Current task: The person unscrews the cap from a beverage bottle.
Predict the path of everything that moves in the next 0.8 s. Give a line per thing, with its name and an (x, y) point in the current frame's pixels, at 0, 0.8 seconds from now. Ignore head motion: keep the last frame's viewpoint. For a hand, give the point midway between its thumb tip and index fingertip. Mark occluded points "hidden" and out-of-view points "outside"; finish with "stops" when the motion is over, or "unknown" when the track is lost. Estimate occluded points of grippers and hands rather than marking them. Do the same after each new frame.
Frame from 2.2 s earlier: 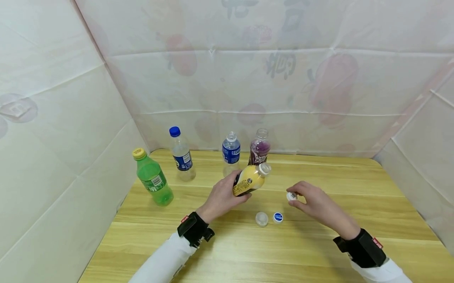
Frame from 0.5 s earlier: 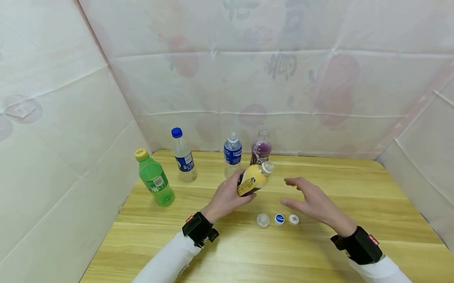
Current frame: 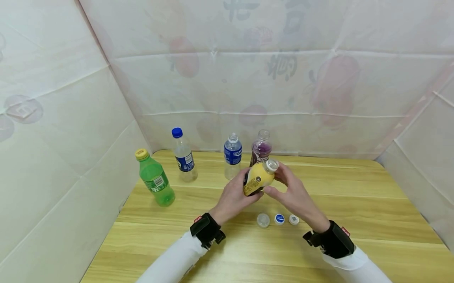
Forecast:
yellow bottle with black label: (255, 181) (269, 173)
right hand: (265, 176) (278, 166)

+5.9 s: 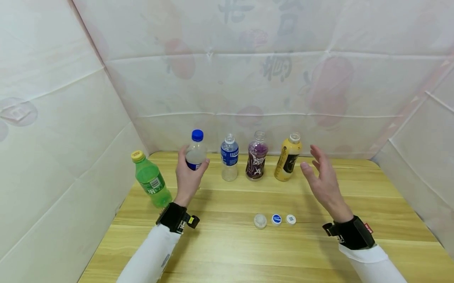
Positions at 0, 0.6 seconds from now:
clear bottle with dark blue label: (194, 160) (219, 167)
solid blue bottle cap: (197, 135) (235, 149)
left hand: (195, 153) (221, 164)
right hand: (307, 154) (293, 156)

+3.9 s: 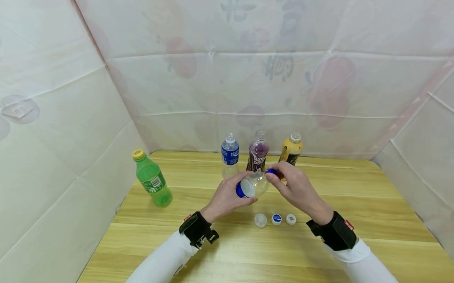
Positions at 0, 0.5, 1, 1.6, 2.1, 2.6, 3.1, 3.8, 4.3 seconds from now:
right hand: (266, 175) (265, 176) (264, 177) (268, 164) (266, 171) (266, 171) (266, 172) (265, 166) (264, 172)

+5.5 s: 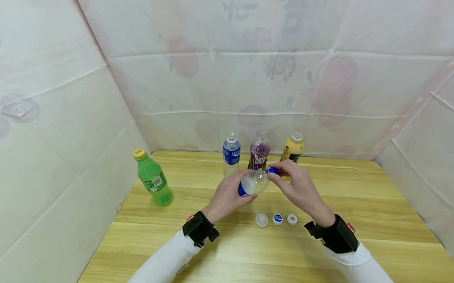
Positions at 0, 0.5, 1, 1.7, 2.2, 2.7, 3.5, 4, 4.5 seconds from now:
clear bottle with dark blue label: (248, 185) (247, 185) (247, 186) (246, 186) (237, 185) (228, 179) stops
solid blue bottle cap: (272, 171) (272, 172) (273, 172) (272, 173) (274, 174) (258, 192) (247, 210) (246, 218) (245, 220)
left hand: (252, 185) (251, 185) (251, 185) (251, 186) (240, 184) (229, 178) stops
right hand: (268, 173) (267, 172) (267, 173) (267, 174) (268, 178) (252, 196) (241, 214) (240, 224) (240, 227)

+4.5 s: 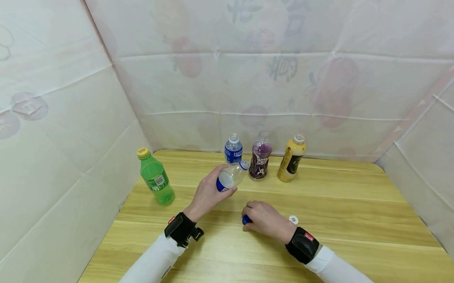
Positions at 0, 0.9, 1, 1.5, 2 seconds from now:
clear bottle with dark blue label: (226, 180) (241, 175) (245, 173) (254, 174) (258, 177)
left hand: (229, 178) (244, 172) (247, 171) (256, 169) (256, 171)
right hand: (241, 227) (274, 184) (277, 182) (279, 183) (282, 182)

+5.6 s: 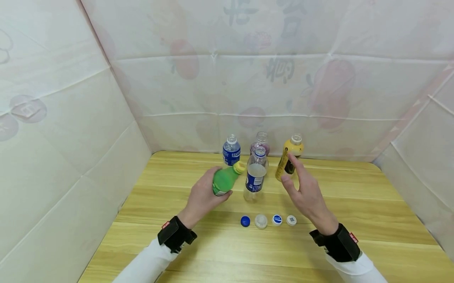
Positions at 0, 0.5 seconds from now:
green plastic bottle: (221, 184) (231, 189)
yellow bottle cap: (240, 167) (262, 178)
left hand: (223, 183) (238, 189)
right hand: (284, 165) (275, 167)

